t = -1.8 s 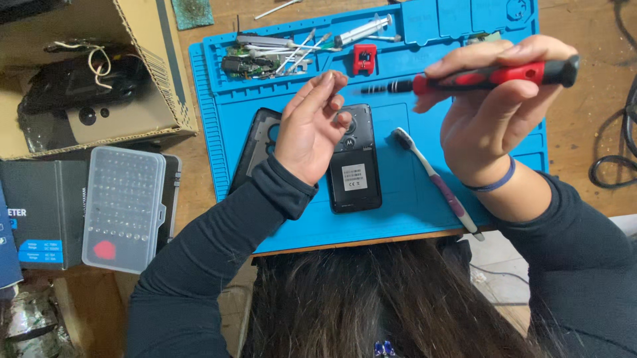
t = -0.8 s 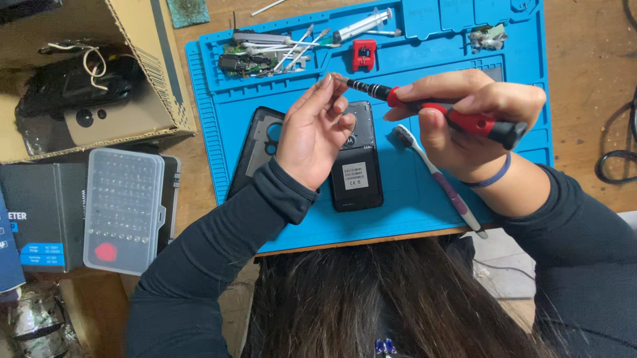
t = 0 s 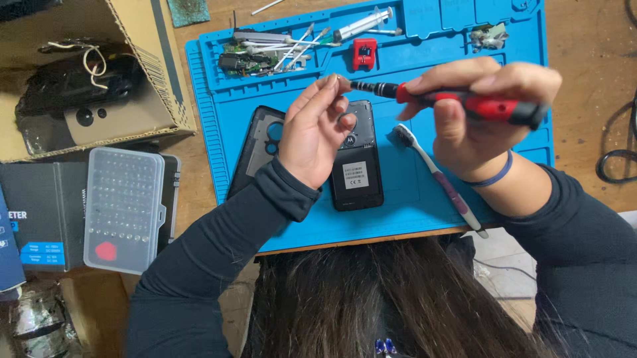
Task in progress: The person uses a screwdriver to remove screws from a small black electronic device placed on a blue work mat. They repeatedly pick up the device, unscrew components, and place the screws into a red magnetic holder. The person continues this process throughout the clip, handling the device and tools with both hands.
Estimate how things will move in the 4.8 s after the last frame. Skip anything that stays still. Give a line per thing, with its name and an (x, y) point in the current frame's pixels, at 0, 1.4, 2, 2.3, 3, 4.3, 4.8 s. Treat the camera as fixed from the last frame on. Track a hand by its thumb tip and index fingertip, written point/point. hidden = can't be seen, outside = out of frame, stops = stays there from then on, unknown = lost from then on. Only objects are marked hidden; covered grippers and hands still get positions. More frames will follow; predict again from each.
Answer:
red and black precision screwdriver: (448, 100) (478, 69) (478, 68) (477, 68) (440, 88) (377, 132) (378, 132)
left hand: (328, 87)/(337, 77) (345, 86)/(354, 85) (345, 86)/(354, 85) (345, 86)/(355, 85) (293, 61)/(312, 63) (279, 60)/(298, 54) (280, 60)/(299, 54)
right hand: (447, 101)/(489, 92) (513, 82)/(511, 52) (513, 78)/(511, 48) (512, 79)/(510, 49) (456, 99)/(452, 63) (372, 150)/(376, 119) (374, 151)/(377, 120)

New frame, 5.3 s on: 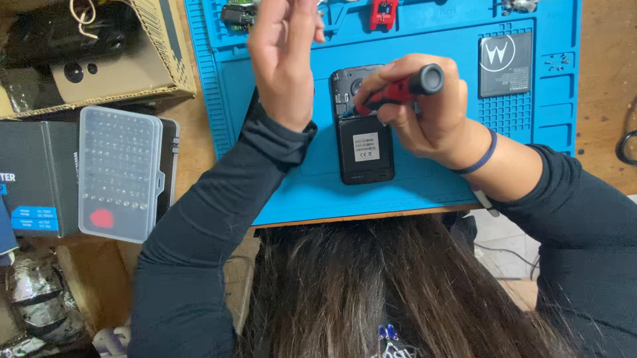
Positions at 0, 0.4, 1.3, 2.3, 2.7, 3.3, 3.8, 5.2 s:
red and black precision screwdriver: (396, 92) (385, 95) hidden (352, 110) hidden hidden hidden hidden
left hand: (306, 9)/outside (376, 94)/(400, 72) (358, 92)/(382, 87) (357, 85)/(364, 93) (378, 94)/(388, 99) (361, 98)/(364, 98) (360, 90)/(366, 103) (363, 96)/(364, 98)
right hand: (390, 113)/(389, 76) (357, 102)/(374, 80) (347, 107)/(355, 103) (345, 100)/(363, 89) (347, 115)/(387, 106) (328, 128)/(359, 64) (354, 119)/(351, 99) (334, 121)/(382, 83)

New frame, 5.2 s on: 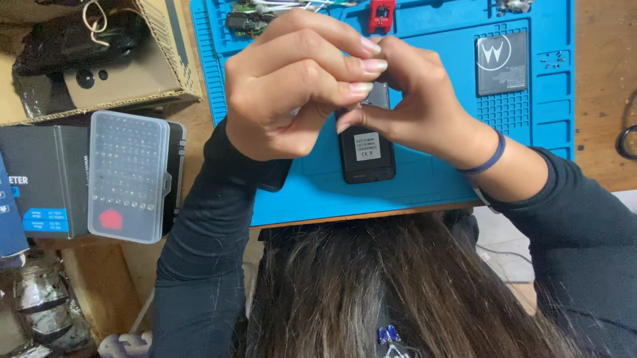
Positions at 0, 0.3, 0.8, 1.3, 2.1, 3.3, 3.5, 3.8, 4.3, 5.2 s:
red and black precision screwdriver: hidden (346, 105) hidden hidden hidden hidden hidden outside (405, 16) outside
left hand: (360, 93)/(361, 96) (347, 75)/(353, 91) (361, 91)/(360, 98) (355, 95)/(356, 94) (365, 101)/(370, 105) (369, 99)/(374, 100) (370, 97)/(379, 90) (343, 18)/outside (365, 36)/outside (365, 39)/(359, 13)
right hand: (335, 121)/(380, 84) (347, 92)/(345, 90) (341, 124)/(366, 75) (339, 119)/(381, 78) (335, 118)/(368, 74) (340, 132)/(376, 73) (337, 127)/(360, 81) (475, 6)/(447, 24) (392, 34)/(411, 24) outside/(453, 2)

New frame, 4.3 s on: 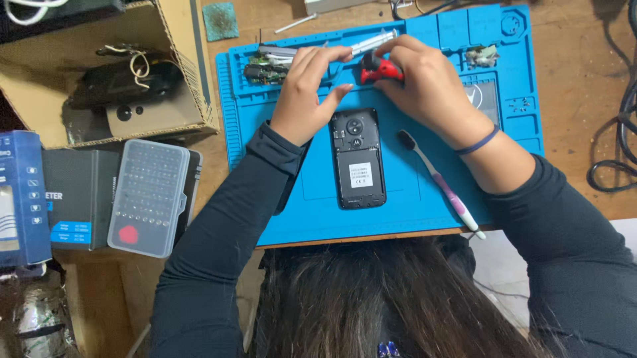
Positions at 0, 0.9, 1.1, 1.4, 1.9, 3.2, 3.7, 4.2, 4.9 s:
red and black precision screwdriver: (390, 70) (449, 35) (443, 43) (440, 49) (441, 50) (426, 32) (435, 31) (491, 55) (436, 152)
red magnetic screw holder: (369, 70) (376, 63) (372, 78) (369, 85) (369, 85) (369, 71) stops
left hand: (356, 84)/(352, 56) (357, 86)/(351, 68) (365, 96)/(357, 87) (371, 100)/(364, 88) (364, 91)/(361, 92) (342, 93)/(341, 96) (331, 79)/(340, 108) (340, 85)/(353, 82) (329, 106)/(346, 98)
right hand: (381, 83)/(395, 75) (392, 55)/(424, 61) (382, 68)/(423, 69) (379, 75)/(420, 74) (379, 78)/(422, 75) (378, 61)/(410, 57) (395, 38)/(406, 50) (530, 29)/(465, 49) (424, 179)/(426, 150)

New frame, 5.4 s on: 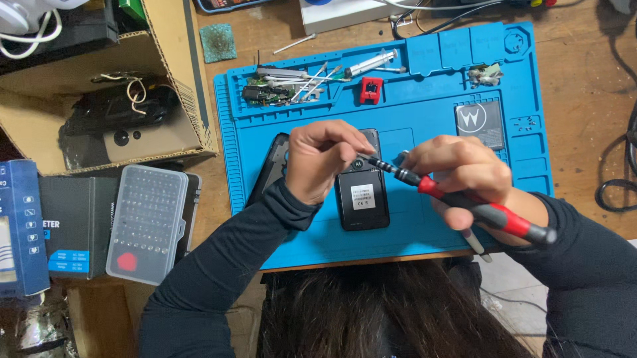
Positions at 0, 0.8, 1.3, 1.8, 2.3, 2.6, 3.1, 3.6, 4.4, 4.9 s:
red and black precision screwdriver: (453, 197) (478, 201) (476, 196) (473, 197) (476, 188) (474, 162) (445, 100) (441, 102) (400, 158) (380, 153)
left hand: (355, 151)/(361, 145) (372, 171)/(364, 156) (373, 168)/(365, 155) (370, 166)/(364, 153) (375, 167)/(366, 153) (370, 159)/(365, 152) (357, 130)/(348, 130) (377, 157)/(356, 125) (309, 108)/(332, 103) (307, 107)/(332, 105)
right hand: (451, 229)/(439, 190) (488, 229)/(471, 192) (478, 219)/(461, 188) (471, 216)/(459, 188) (473, 197)/(463, 176) (478, 173)/(470, 128) (501, 84)/(495, 57) (491, 82)/(488, 72) (418, 171)/(409, 146) (400, 170)/(391, 143)

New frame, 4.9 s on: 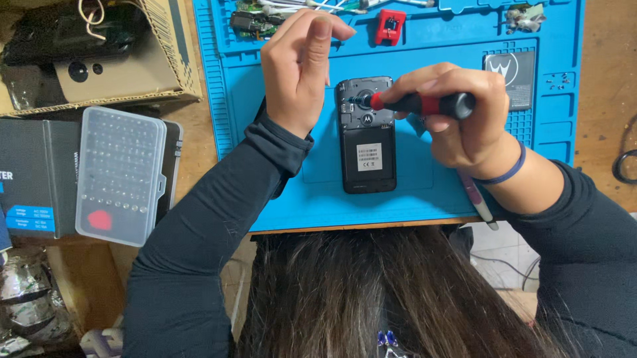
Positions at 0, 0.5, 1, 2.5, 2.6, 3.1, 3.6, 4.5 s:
red and black precision screwdriver: (413, 102) (410, 98) (393, 80) hidden hidden hidden (358, 94) hidden
left hand: (321, 33)/(348, 37) (324, 37)/(351, 39) (379, 99)/(404, 61) (380, 103)/(402, 79) (379, 96)/(416, 77) (367, 92)/(417, 92) (349, 73)/(384, 64) (376, 97)/(391, 67)
right hand: (439, 125)/(428, 90) (437, 119)/(427, 80) (369, 92)/(387, 45) (345, 110)/(361, 88) (339, 107)/(389, 76) (346, 103)/(358, 89) (361, 124)/(348, 71) (343, 104)/(388, 71)

